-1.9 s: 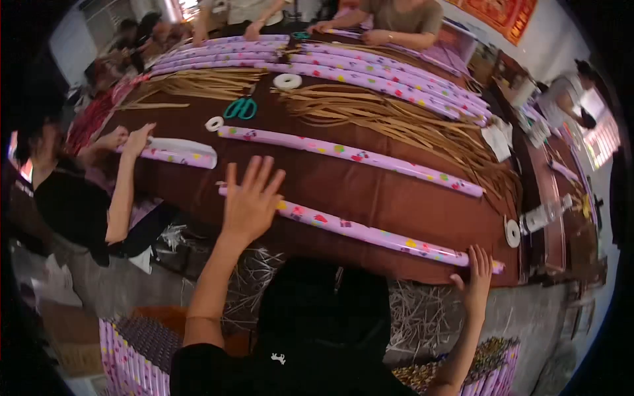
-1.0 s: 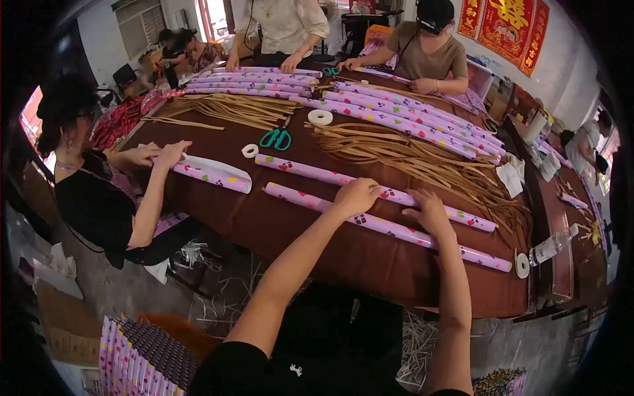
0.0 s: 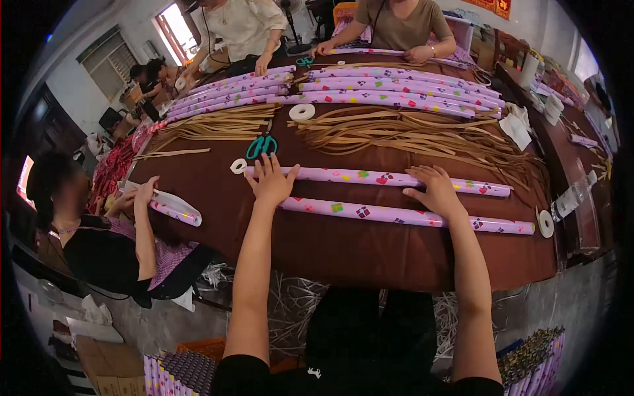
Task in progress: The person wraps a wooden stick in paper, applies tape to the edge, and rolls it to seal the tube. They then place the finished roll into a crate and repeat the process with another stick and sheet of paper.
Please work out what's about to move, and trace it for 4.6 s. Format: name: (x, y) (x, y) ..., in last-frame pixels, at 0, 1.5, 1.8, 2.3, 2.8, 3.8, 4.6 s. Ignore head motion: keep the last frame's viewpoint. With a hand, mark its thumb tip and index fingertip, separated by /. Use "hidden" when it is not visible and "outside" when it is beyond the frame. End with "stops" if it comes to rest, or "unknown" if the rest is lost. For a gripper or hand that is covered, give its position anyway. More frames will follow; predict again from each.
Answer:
purple paper-wrapped stick: (382, 178) (378, 177) (389, 180) (395, 182) (391, 185) (388, 194) (398, 209)
left hand: (297, 168)/(270, 155) (271, 175)/(262, 160) (288, 176)/(268, 160) (343, 188)/(337, 160) (339, 192)/(334, 168) unknown

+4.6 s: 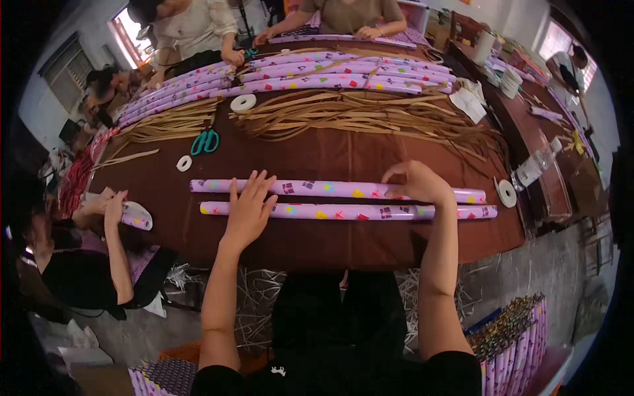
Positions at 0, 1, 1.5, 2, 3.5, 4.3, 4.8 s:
purple paper-wrapped stick: (352, 212) (311, 216) (318, 218) (322, 237) (510, 373) (499, 386) hidden
purple paper-wrapped stick: (339, 189) (308, 206) (315, 208) (330, 224) (516, 364) (504, 384) hidden
left hand: (274, 198)/(272, 176) (324, 229)/(323, 193) (319, 233)/(327, 200) (329, 243)/(343, 238) (383, 202)/(401, 190) (375, 203)/(393, 196) (390, 278)/(407, 271)
right hand: (388, 196)/(385, 183) (422, 235)/(410, 201) (439, 245)/(435, 212) (427, 328)/(418, 308) (515, 354)/(515, 344) (513, 376)/outside (516, 295)/(527, 290)

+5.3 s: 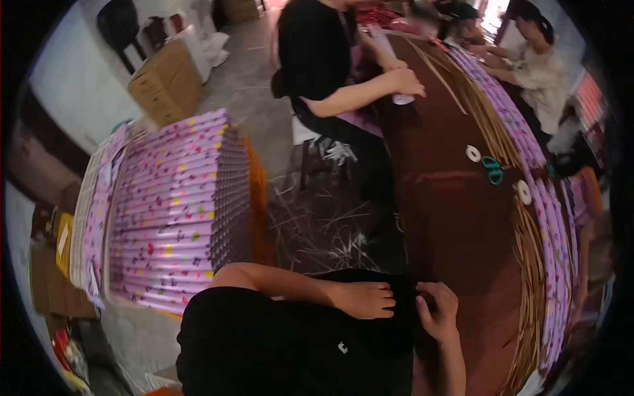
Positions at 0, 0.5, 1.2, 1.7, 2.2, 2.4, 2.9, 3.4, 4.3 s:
purple patterned paper roll: hidden hidden hidden hidden (176, 208) (182, 209) (234, 234) (263, 232) (481, 214)
curled purple patterned paper sheet: hidden hidden hidden hidden (177, 217) (182, 219) (238, 245) (291, 238) (525, 226)
left hand: (378, 317)/(387, 314) (267, 239)/(267, 234) (205, 250)/(211, 221) (215, 247)/(222, 218) (230, 232)/(239, 208) (231, 238)/(239, 214) (300, 253)/(304, 233) (357, 353)/(380, 342) outside
right hand: (418, 299)/(421, 287) (390, 299)/(391, 288) (390, 301)/(390, 290) (392, 299)/(392, 288) (393, 298)/(393, 287) (392, 298)/(393, 288) (393, 296)/(392, 286) (348, 270)/(325, 266) (466, 344)/(489, 330)

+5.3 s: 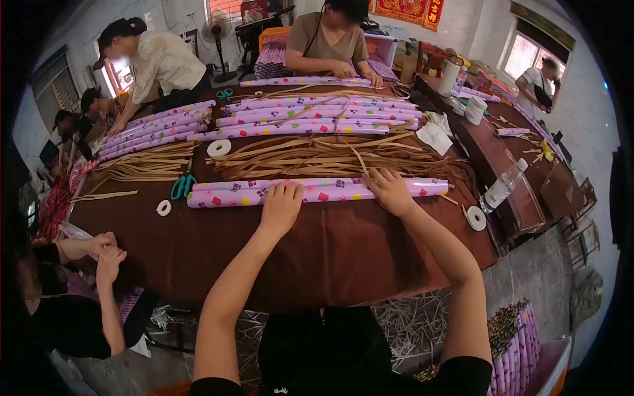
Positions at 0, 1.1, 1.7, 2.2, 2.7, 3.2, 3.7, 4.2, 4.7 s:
curled purple patterned paper sheet: (322, 195) (298, 263) (278, 244) (262, 199) (273, 162) (327, 268) (263, 272) (264, 269) (295, 271)
left hand: (294, 203)/(298, 186) (283, 265)/(288, 255) (264, 246)/(264, 240) (274, 173)/(264, 165) (292, 205)/(267, 181) (276, 277)/(282, 263) (299, 294)/(304, 284) (302, 296)/(302, 284) (282, 287)/(286, 273)
right hand: (375, 190)/(367, 177) (385, 258)/(384, 254) (354, 278)/(346, 255) (271, 227)/(274, 217) (240, 247)/(259, 229) (305, 338)/(298, 321) (362, 307)/(365, 289) (360, 305)/(363, 283) (376, 288)/(385, 271)

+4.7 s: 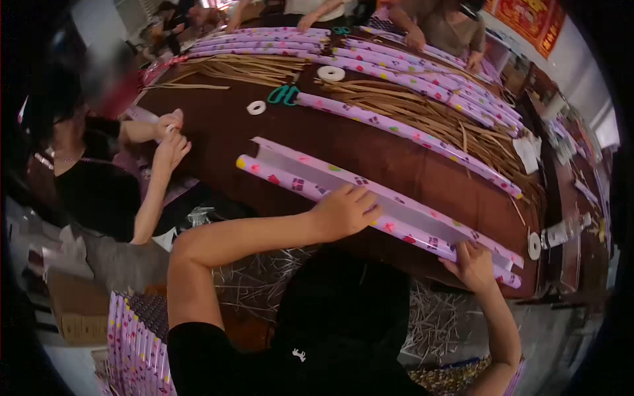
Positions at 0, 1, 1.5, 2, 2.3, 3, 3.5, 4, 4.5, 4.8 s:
curled purple patterned paper sheet: (381, 210) (429, 231) (399, 213) (407, 209) (427, 210) (396, 204) (405, 213) (440, 231) (442, 234) (406, 217)
left hand: (364, 219)/(376, 206) (389, 220)/(395, 211) (386, 184)/(389, 197) (391, 181)/(390, 195) (387, 192)/(386, 195) (381, 218)/(384, 202) (383, 217)/(392, 207) (385, 228)/(400, 216) (369, 208)/(380, 199) (308, 141)/(326, 173)
right hand: (442, 261)/(457, 248) (450, 262)/(458, 246) (453, 260)/(448, 239) (444, 243)/(450, 221) (440, 237)/(451, 215) (449, 237)/(458, 222) (450, 249)/(460, 232) (446, 253)/(458, 241) stops

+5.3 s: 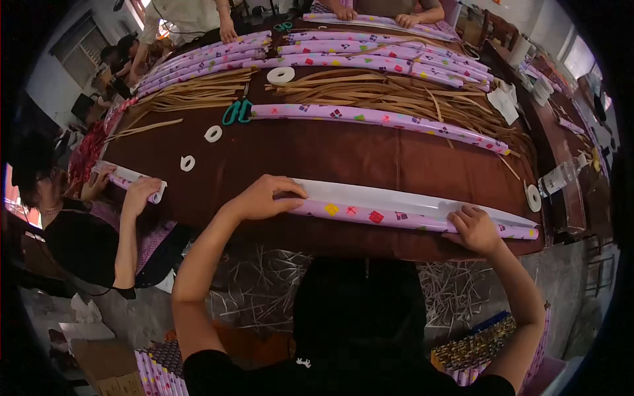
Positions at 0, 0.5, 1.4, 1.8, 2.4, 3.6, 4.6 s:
curled purple patterned paper sheet: (388, 209) (411, 219) (450, 223) (445, 224) (435, 220) (379, 212) (378, 219)
large white tape roll: (534, 198) (534, 198) (534, 198) (534, 198) (534, 196) (362, 185) (342, 213)
left hand: (301, 202)/(306, 194) (367, 232)/(375, 210) (392, 238)/(395, 219) (396, 234)/(405, 211) (393, 234)/(400, 214) (400, 239)/(405, 210) (317, 218)/(316, 216)
right hand: (444, 236)/(453, 218) (416, 243)/(428, 223) (501, 244)/(509, 230) (501, 238)/(510, 226) (529, 204)/(538, 200) (370, 160)/(352, 178) (361, 222)/(361, 216)

